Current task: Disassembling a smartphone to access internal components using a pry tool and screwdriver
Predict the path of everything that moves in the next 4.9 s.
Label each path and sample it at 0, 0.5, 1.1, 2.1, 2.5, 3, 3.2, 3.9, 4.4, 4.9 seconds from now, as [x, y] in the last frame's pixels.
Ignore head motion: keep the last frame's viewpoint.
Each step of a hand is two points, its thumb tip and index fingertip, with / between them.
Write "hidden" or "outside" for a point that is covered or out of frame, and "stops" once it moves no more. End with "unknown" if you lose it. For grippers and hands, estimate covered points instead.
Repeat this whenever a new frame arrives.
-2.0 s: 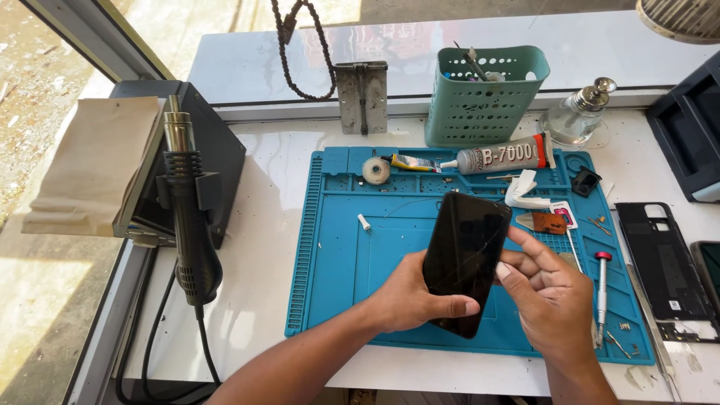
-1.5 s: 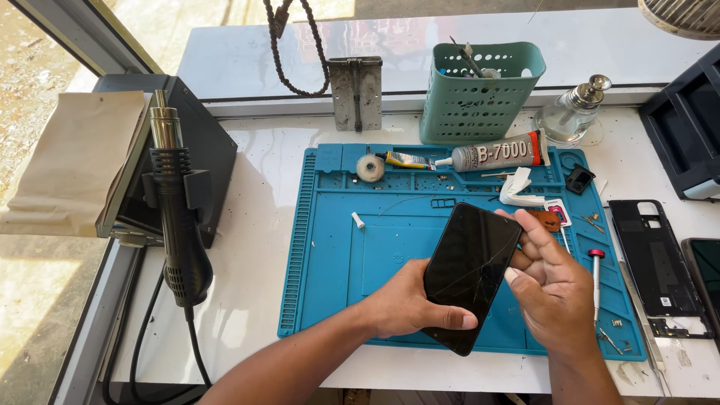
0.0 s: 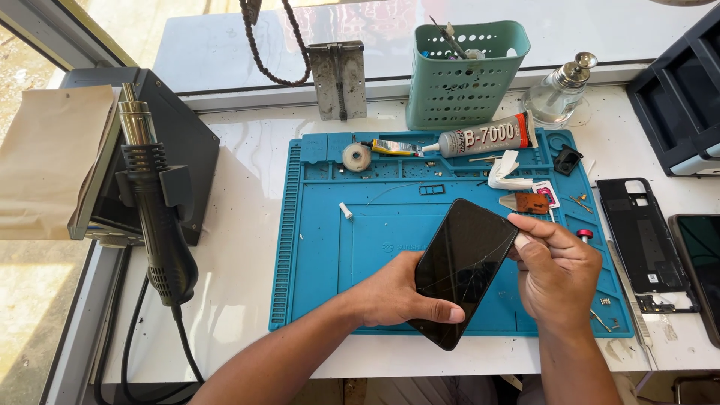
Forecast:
black smartphone with cracked screen: [462, 273] [456, 277] [449, 296] [443, 297] [446, 300] [452, 240] [459, 217] [434, 217] [408, 211] [413, 215]
left hand: [461, 311]/[464, 284] [445, 321]/[453, 292] [420, 338]/[435, 306] [417, 337]/[433, 308] [415, 338]/[431, 308] [402, 215]/[412, 213] [397, 203]/[413, 202] [426, 224]/[422, 222] [384, 227]/[380, 232] [390, 225]/[376, 212]
right hand: [521, 236]/[517, 216] [524, 251]/[513, 236] [526, 287]/[496, 239] [517, 291]/[507, 259] [516, 289]/[489, 241] [530, 265]/[521, 210] [524, 255]/[534, 201] [475, 265]/[498, 215] [486, 264]/[490, 218] [494, 256]/[487, 222]

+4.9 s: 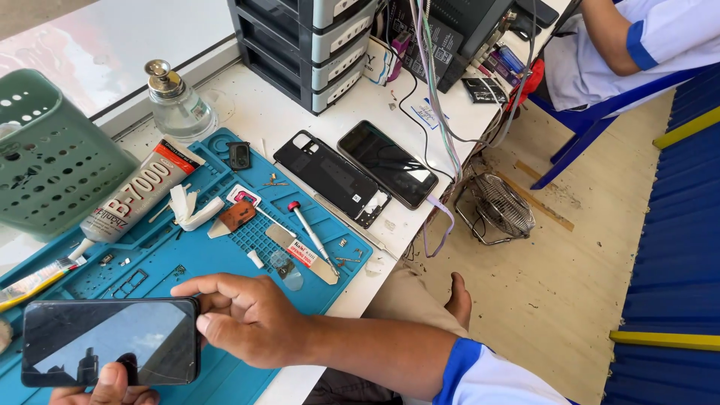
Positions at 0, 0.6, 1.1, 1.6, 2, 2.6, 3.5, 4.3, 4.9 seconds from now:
black smartphone with cracked screen: [110, 342] [96, 342] [92, 342] [91, 353] [92, 356] [97, 355] stops
left hand: [116, 358]/[96, 354] [83, 363]/[92, 374] unknown
right hand: [201, 321]/[176, 293] [199, 326]/[178, 315] [191, 365]/[159, 333] [188, 384]/[153, 351] [185, 370]/[148, 344] [186, 371]/[152, 344] stops

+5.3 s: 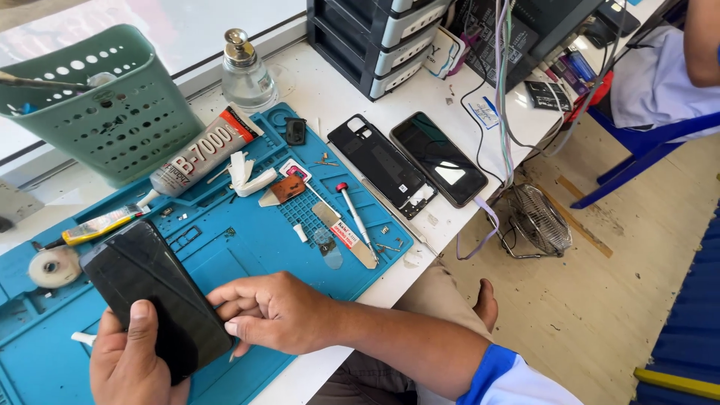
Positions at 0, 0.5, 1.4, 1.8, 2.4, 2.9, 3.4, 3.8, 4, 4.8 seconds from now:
black smartphone with cracked screen: [156, 301] [157, 300] [159, 300] [159, 298] [163, 302] [172, 293] [164, 293] [180, 293] [177, 294] [185, 289]
left hand: [139, 295]/[142, 277] [138, 295]/[136, 274] [141, 293]/[142, 275] [142, 295]/[137, 275] [152, 305]/[155, 290] [201, 312]/[148, 278] [206, 325]/[130, 284] [248, 309]/[142, 269] [253, 317]/[136, 284] [257, 329]/[128, 282]
right hand: [227, 328]/[203, 299] [227, 327]/[202, 300] [228, 327]/[203, 302] [231, 330]/[205, 302] [229, 327]/[202, 301] [246, 323]/[222, 290] [246, 320]/[218, 287] [250, 321]/[223, 290] [251, 323]/[223, 293] [258, 321]/[231, 295]

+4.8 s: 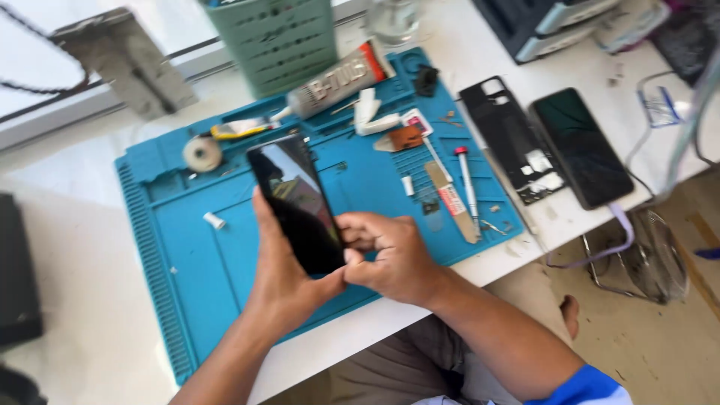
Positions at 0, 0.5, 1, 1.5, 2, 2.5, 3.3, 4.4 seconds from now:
black smartphone with cracked screen: [298, 206] [293, 207] [301, 212] [305, 215] [310, 217] [318, 220] [323, 225] [333, 229]
left hand: [352, 262]/[255, 185] [342, 267]/[250, 180] [347, 273]/[255, 182] [354, 277]/[258, 187] [355, 282]/[263, 185] [358, 288]/[269, 189] [357, 298]/[274, 192] [357, 306]/[281, 194]
right hand: [350, 256]/[333, 224] [347, 257]/[331, 224] [343, 248]/[326, 205] [345, 241]/[332, 205] [349, 236]/[338, 211] [354, 235]/[345, 184] [355, 231]/[351, 185] [367, 222]/[371, 172]

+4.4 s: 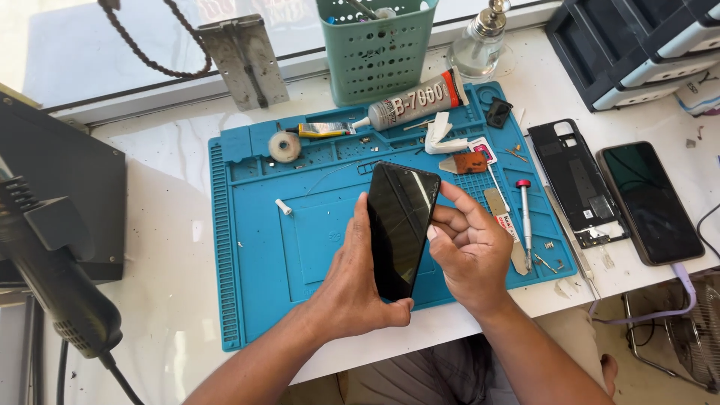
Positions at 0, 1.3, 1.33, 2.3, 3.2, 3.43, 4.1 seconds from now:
left hand: [410, 306]/[361, 190] [412, 308]/[366, 192] [412, 308]/[366, 193] [413, 276]/[361, 194] [385, 245]/[356, 202] [410, 261]/[367, 199] [406, 288]/[384, 193]

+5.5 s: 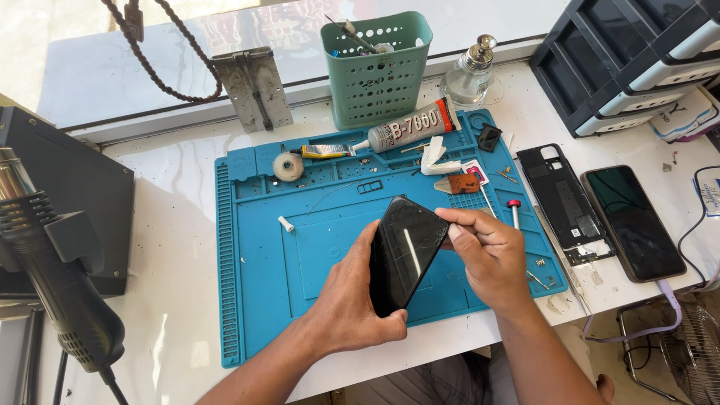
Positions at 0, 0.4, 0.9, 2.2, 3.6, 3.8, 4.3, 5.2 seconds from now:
black smartphone with cracked screen: [405, 256] [412, 264] [417, 272] [425, 281] [432, 293] [434, 296] [437, 295] [380, 245]
left hand: [404, 316]/[386, 218] [404, 328]/[390, 225] [401, 333]/[397, 232] [400, 341]/[407, 240] [402, 353]/[418, 251] [401, 356]/[420, 255] [405, 355]/[421, 254] [377, 279]/[389, 221]
right hand: [454, 228]/[440, 211] [462, 242]/[447, 230] [464, 252]/[456, 240] [467, 262]/[444, 227] [463, 252]/[444, 237] [462, 250]/[447, 242] [465, 243]/[453, 243] [378, 303]/[381, 228]

